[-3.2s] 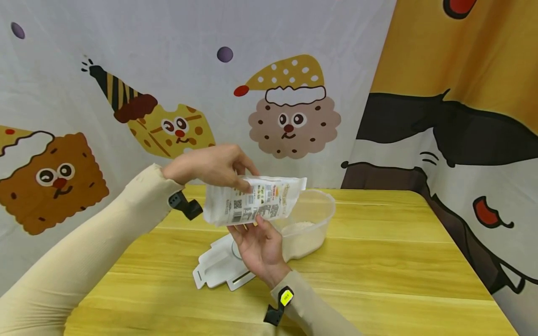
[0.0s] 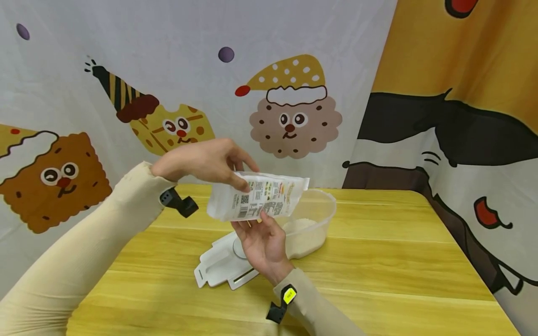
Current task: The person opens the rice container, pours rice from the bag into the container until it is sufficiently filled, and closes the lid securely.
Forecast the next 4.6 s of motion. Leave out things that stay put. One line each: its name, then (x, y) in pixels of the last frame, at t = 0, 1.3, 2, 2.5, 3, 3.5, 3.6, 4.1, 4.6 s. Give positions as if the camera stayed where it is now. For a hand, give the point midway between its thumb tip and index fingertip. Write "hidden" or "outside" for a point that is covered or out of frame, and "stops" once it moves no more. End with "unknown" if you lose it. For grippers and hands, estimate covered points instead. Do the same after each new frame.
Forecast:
white printed rice bag: (257, 197) (258, 196) (259, 194) (260, 193) (262, 191) (265, 188) (266, 187) (262, 187) (273, 189)
left hand: (255, 183) (257, 180) (254, 167) (243, 177) (248, 178) (255, 172) (255, 171) (261, 173) (270, 176)
right hand: (258, 204) (260, 203) (261, 201) (262, 202) (255, 205) (244, 224) (245, 227) (284, 205) (299, 174)

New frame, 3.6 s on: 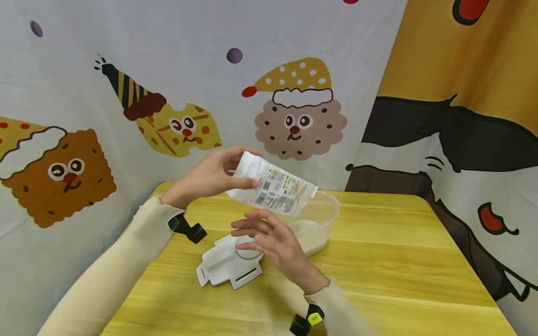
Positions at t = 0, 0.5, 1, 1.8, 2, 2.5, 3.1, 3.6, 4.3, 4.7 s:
white printed rice bag: (272, 187) (268, 187) (279, 189) (286, 189) (286, 189) (289, 186) (294, 185) (295, 187) stops
left hand: (262, 171) (267, 173) (276, 176) (288, 177) (289, 176) (288, 171) (284, 180) (285, 182) (293, 194) (293, 196)
right hand: (251, 226) (291, 205) (306, 175) (297, 178) (299, 180) (307, 178) (314, 179) (314, 180) (311, 172) (310, 175)

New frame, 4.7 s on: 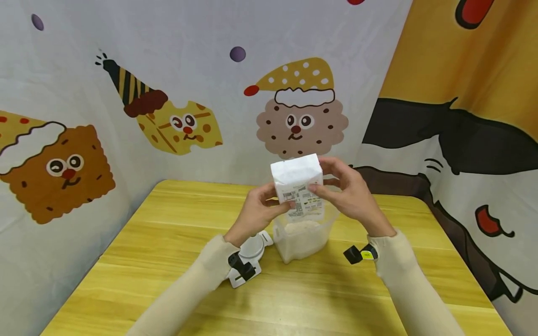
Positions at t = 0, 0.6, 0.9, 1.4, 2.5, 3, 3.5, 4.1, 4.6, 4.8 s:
white printed rice bag: (299, 189) (296, 188) (295, 189) (306, 176) (344, 175) (368, 191) (375, 210) (384, 233) (389, 246) (389, 249)
left hand: (295, 195) (293, 195) (291, 196) (288, 202) (287, 220) stops
right hand: (313, 175) (312, 194) (312, 193) (322, 181) (362, 172) (386, 186) (394, 203) (402, 225) (404, 236) (405, 238)

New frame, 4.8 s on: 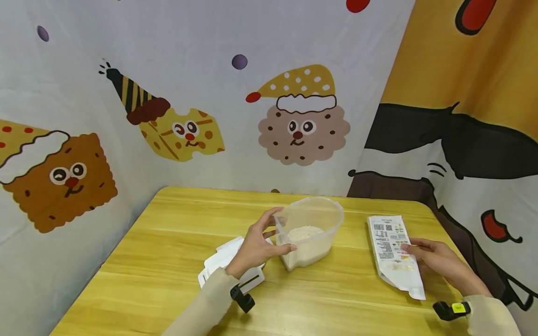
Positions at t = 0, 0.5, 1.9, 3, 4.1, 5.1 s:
left hand: (290, 227) (290, 227) (290, 228) (290, 227) (265, 234) (232, 264)
right hand: (410, 243) (410, 247) (363, 219) (337, 219) stops

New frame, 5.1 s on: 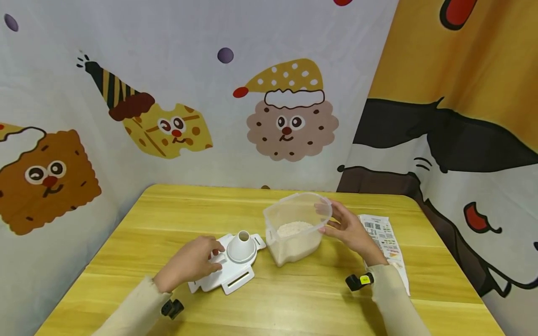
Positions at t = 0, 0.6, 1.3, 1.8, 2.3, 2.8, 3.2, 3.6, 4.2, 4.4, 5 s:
white container lid with spout: (230, 262) (228, 263) (224, 252) (222, 235) (225, 219) (236, 207) (248, 203) (270, 200) (284, 201) (290, 203) (300, 206)
left hand: (221, 262) (220, 263) (211, 252) (208, 235) (208, 219) (220, 207) (234, 201) (251, 198) (267, 198) (268, 198) (279, 198)

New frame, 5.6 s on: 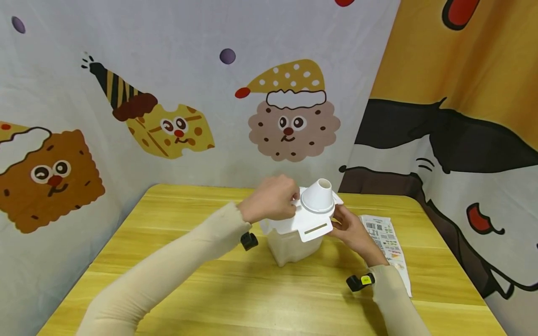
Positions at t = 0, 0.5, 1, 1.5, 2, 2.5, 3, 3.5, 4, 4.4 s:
left hand: (286, 203) (287, 205) (286, 205) (290, 210) (295, 214) (298, 215) (293, 219) stops
right hand: (326, 216) (326, 217) (325, 215) (326, 216) (326, 215) (336, 221) (335, 226) (319, 233) (313, 235) (311, 234)

